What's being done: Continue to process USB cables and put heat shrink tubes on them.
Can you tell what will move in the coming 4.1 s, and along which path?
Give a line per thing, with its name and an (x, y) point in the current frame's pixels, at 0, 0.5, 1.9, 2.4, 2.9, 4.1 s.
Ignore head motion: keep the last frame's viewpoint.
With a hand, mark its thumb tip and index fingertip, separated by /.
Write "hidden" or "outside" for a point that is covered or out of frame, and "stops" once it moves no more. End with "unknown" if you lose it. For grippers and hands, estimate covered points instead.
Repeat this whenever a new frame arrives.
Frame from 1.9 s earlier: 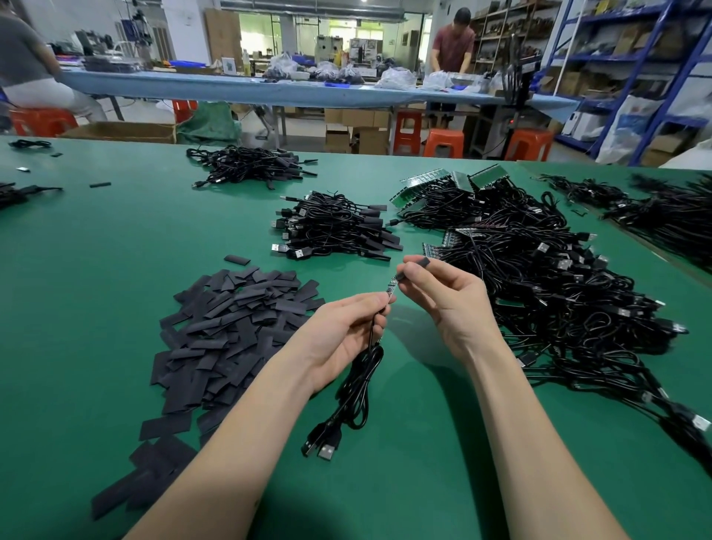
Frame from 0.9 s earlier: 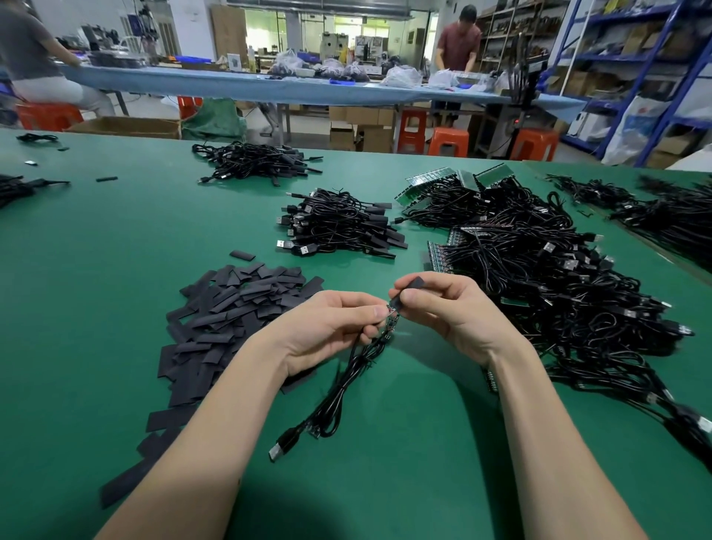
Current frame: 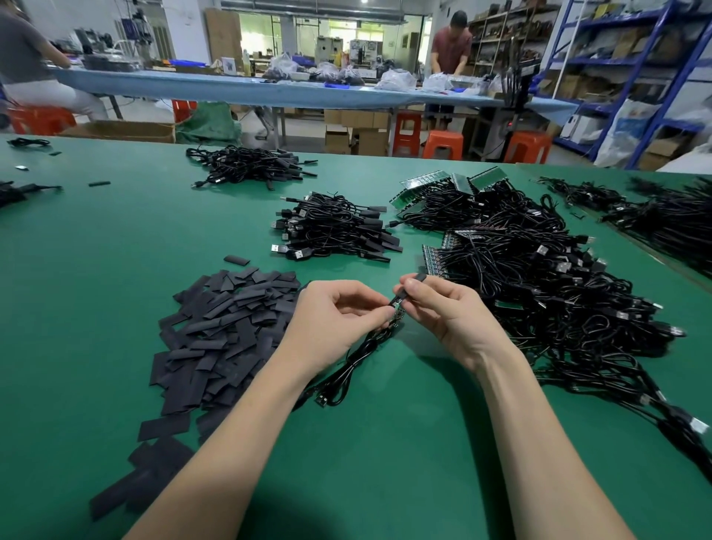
coiled black USB cable: (349, 365) (349, 363) (352, 359) (353, 357) (354, 356) (357, 350)
flat black heat shrink tube: (412, 284) (402, 289) (394, 284) (394, 283) (393, 280) (391, 286)
left hand: (393, 314)/(389, 306) (390, 308)/(386, 303) (388, 303)/(385, 293) (384, 302)/(384, 289) (383, 306)/(381, 295) (379, 307)/(379, 298)
right hand: (409, 284)/(399, 283) (397, 290)/(389, 291) (395, 275)/(398, 261) (393, 276)/(401, 261) (391, 272)/(396, 258) (398, 280)/(396, 265)

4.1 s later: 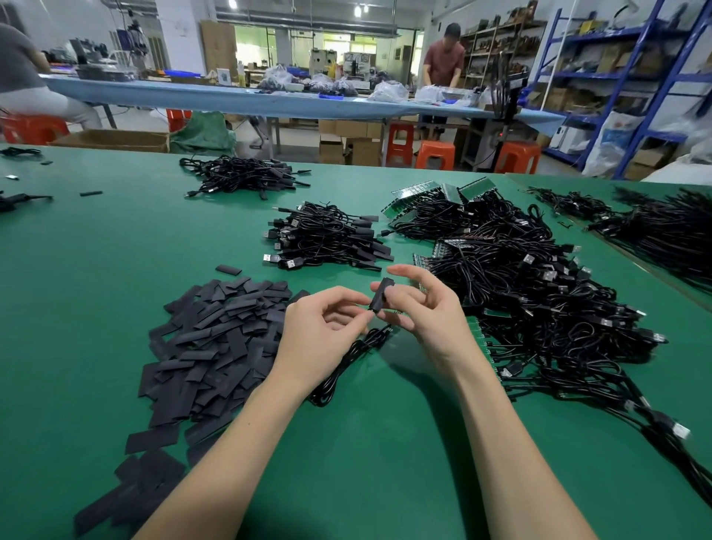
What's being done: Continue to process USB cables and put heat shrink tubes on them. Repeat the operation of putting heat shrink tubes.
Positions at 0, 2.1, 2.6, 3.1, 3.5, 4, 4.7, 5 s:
coiled black USB cable: (347, 360) (380, 327) (377, 331) (373, 335) (378, 349) (355, 349) (346, 346) (346, 347)
flat black heat shrink tube: (380, 295) (387, 320) hidden hidden hidden hidden hidden hidden
flat black heat shrink tube: hidden hidden hidden (333, 294) (418, 290) (414, 289) (412, 295) (402, 305)
left hand: (369, 316)/(369, 307) (381, 333)/(381, 331) unknown
right hand: (387, 289)/(386, 275) (388, 315)/(384, 313) (312, 322)/(315, 311) (339, 300)/(341, 301) (406, 292)/(414, 283) (402, 294)/(402, 288) (401, 305)/(400, 292) (392, 318)/(388, 307)

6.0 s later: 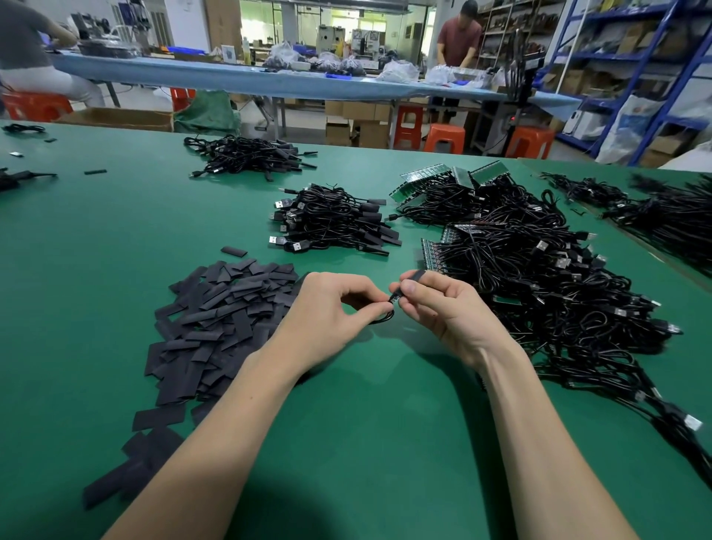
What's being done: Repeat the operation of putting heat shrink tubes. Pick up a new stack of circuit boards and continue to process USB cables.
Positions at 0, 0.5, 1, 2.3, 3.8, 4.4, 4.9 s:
coiled black USB cable: (380, 317) (378, 317) (373, 310) (368, 215) hidden hidden hidden
flat black heat shrink tube: (409, 282) (404, 286) (398, 277) (396, 204) hidden hidden hidden
tangled bunch of black USB cables: hidden hidden hidden (537, 295) (537, 295) (532, 289) (536, 274)
left hand: (388, 307)/(386, 306) (386, 305)/(384, 304) (381, 297)/(377, 296) (365, 218)/(373, 208) (502, 303)/(506, 289) (508, 291)/(503, 292) (518, 267)/(507, 266)
right hand: (407, 286)/(401, 278) (396, 292)/(391, 285) (386, 287)/(385, 279) (413, 272)/(405, 273) (481, 341)/(480, 356) (514, 316)/(500, 326) (532, 305)/(541, 260)

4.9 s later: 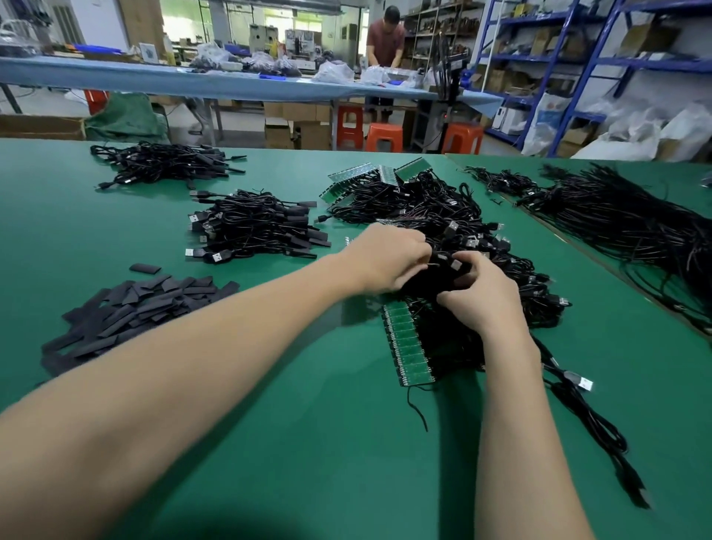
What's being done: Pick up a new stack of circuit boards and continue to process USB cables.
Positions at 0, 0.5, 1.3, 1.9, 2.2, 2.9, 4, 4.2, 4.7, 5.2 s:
green circuit board panel with black USB cables: (407, 343) (407, 343) (385, 336) (423, 297) (428, 271) (455, 230) (431, 175) (428, 157) (379, 198) (367, 160)
tangled bunch of black USB cables: (443, 265) (443, 235) (441, 255) (450, 226) (398, 240) hidden hidden hidden hidden hidden
left hand: (429, 259)/(422, 259) (423, 228)/(411, 232) (424, 253)/(417, 257) (442, 219)/(426, 238) (429, 202)/(417, 236) (417, 315)/(416, 295) (401, 331)/(415, 318) (380, 261)/(390, 263) (387, 193)/(384, 200) (374, 164)/(374, 165)
right hand: (445, 294)/(452, 251) (415, 299)/(419, 302) (366, 322)/(395, 287) (390, 279)/(399, 254) (406, 242)/(412, 225) (425, 201)/(436, 175) (422, 155)/(451, 144) (442, 181)/(451, 142) (415, 242)/(407, 232) (424, 276)/(431, 263)

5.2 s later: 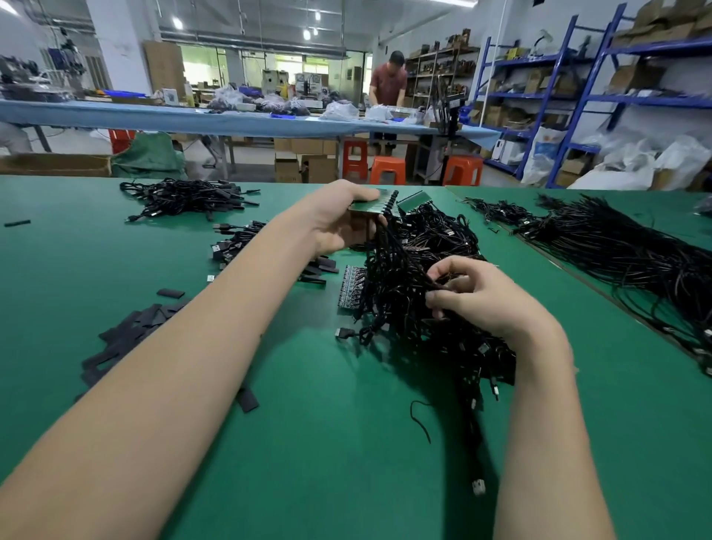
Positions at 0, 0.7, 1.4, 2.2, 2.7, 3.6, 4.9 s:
green circuit board panel with black USB cables: (373, 204) (350, 185) (350, 205) (346, 273) (351, 301) (386, 235) (263, 320)
left hand: (378, 202)/(378, 203) (354, 181)/(354, 180) (359, 201)/(354, 204) (360, 273)/(353, 273) (366, 295)/(362, 298) (355, 227)/(345, 239) (310, 255)/(295, 306)
right hand: (423, 298)/(429, 287) (432, 319)/(435, 301) (429, 325)/(436, 328) (393, 339)/(409, 329) (408, 312)/(406, 302) (425, 206)/(359, 255) (304, 296)/(313, 301)

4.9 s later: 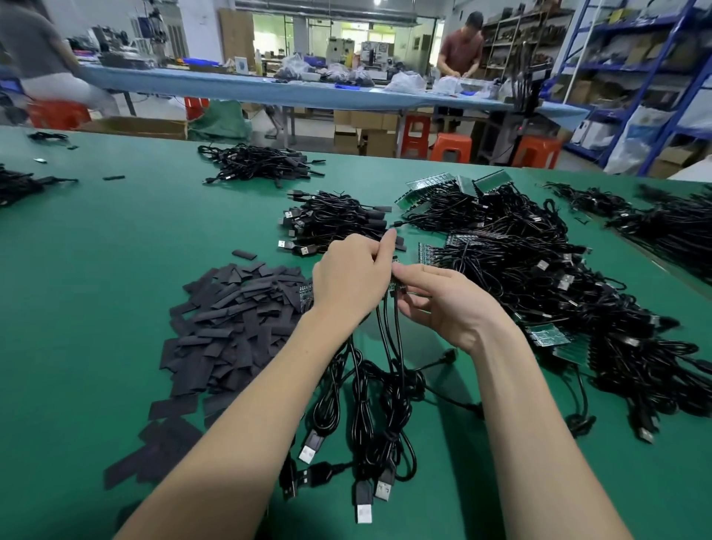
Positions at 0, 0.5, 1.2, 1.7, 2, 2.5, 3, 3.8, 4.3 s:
green circuit board panel with black USB cables: (350, 289) (375, 307) (380, 331) stops
coiled black USB cable: (398, 401) (421, 401) (411, 400) (407, 400) (406, 398) (414, 403) (413, 405) (409, 404) (406, 405)
flat black heat shrink tube: hidden hidden hidden (310, 298) (360, 253) (428, 257) (435, 261) (422, 273) (428, 270)
left hand: (392, 228)/(372, 280) (402, 252)/(408, 288) (398, 293)/(390, 286) (368, 300)/(376, 287) (391, 298)/(391, 290) (409, 293)/(409, 289) (413, 296)/(415, 292) (404, 292)/(397, 285) (411, 295)/(409, 288)
right hand: (386, 270)/(393, 277) (424, 264)/(419, 265) (408, 260)/(409, 259) (312, 301)/(310, 292) (354, 251)/(363, 251) (429, 257)/(423, 250) (430, 263)/(425, 255) (416, 279)/(412, 270) (422, 274)/(418, 268)

